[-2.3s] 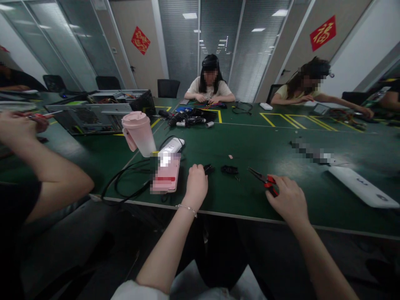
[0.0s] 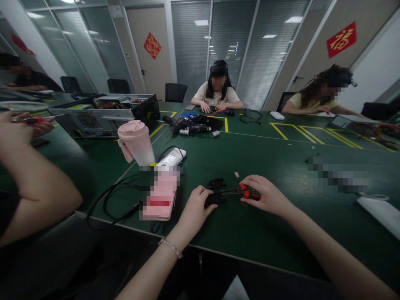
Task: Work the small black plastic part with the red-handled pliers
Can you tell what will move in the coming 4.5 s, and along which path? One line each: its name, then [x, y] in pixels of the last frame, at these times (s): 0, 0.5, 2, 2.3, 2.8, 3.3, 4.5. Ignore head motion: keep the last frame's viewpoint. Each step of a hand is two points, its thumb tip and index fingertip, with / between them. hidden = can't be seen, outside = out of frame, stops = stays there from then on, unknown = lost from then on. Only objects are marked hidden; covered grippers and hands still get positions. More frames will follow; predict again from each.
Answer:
red-handled pliers: [243, 192] [243, 196] [241, 198] stops
right hand: [244, 199]/[240, 185] [243, 205]/[240, 190] [242, 207]/[240, 192] [241, 207]/[239, 192] [241, 207]/[240, 193] [247, 202]/[239, 192] [240, 206]/[240, 194]

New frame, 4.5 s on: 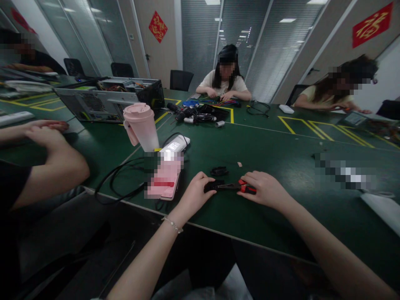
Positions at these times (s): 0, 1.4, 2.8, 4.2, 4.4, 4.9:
left hand: [215, 192]/[217, 181] [216, 191]/[217, 182] [217, 192]/[215, 182] [217, 192]/[211, 187] stops

